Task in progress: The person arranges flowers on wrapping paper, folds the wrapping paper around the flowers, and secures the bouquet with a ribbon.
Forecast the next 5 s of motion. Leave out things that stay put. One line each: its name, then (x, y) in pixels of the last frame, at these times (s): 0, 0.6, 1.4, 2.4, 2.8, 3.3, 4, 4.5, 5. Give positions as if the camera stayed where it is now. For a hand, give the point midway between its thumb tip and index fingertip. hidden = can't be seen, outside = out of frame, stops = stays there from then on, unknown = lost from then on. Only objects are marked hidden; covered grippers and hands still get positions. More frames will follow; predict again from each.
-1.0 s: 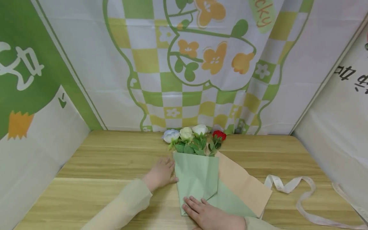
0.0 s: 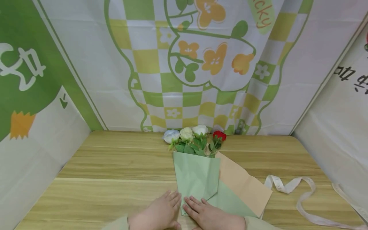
left hand: (177, 212) (178, 216) (176, 196) (175, 176) (174, 170) (174, 162) (173, 163) (173, 177) (176, 197)

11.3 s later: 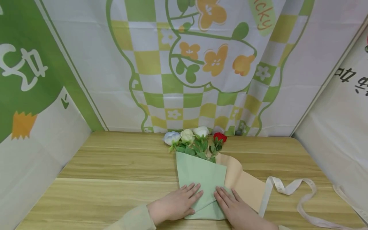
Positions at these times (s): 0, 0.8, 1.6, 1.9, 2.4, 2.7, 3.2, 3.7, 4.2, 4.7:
green and peach wrapping paper: (212, 187) (211, 186) (204, 184) (200, 184) stops
right hand: (210, 208) (223, 196) (211, 190) (201, 189) (193, 191) (189, 192) (187, 193) (185, 195) (185, 201) (185, 190)

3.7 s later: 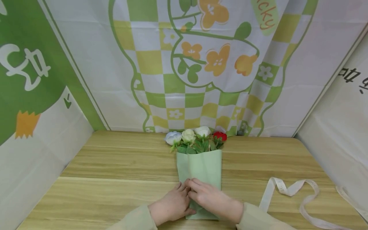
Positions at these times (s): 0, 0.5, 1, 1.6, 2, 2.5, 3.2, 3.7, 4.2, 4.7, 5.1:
left hand: (189, 198) (186, 195) (186, 196) (189, 196) (190, 196) (192, 197) (199, 205) stops
right hand: (186, 195) (187, 201) (186, 190) (187, 196) (198, 197) (207, 194) (209, 192) (209, 184) (210, 172) (210, 165) (211, 162)

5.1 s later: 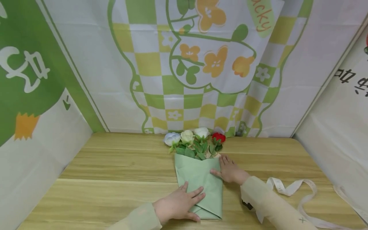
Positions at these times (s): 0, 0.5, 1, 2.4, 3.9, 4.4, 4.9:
left hand: (198, 205) (198, 206) (197, 209) (198, 213) (198, 213) (198, 213) (199, 208)
right hand: (210, 163) (209, 181) (208, 203) unknown

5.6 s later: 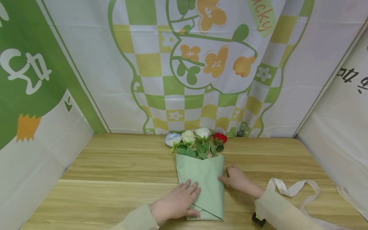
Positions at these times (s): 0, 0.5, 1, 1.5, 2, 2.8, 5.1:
green and peach wrapping paper: (201, 187) (202, 187) (201, 187) (201, 187) (198, 188) (189, 192) (110, 188)
bunch of artificial roses: (196, 143) (196, 143) (196, 143) (196, 143) (195, 143) (187, 146) (107, 146)
left hand: (195, 199) (196, 195) (189, 181) (181, 177) (178, 182) (168, 187) (90, 193)
right hand: (217, 178) (217, 177) (214, 173) (213, 173) (210, 174) (199, 175) (123, 173)

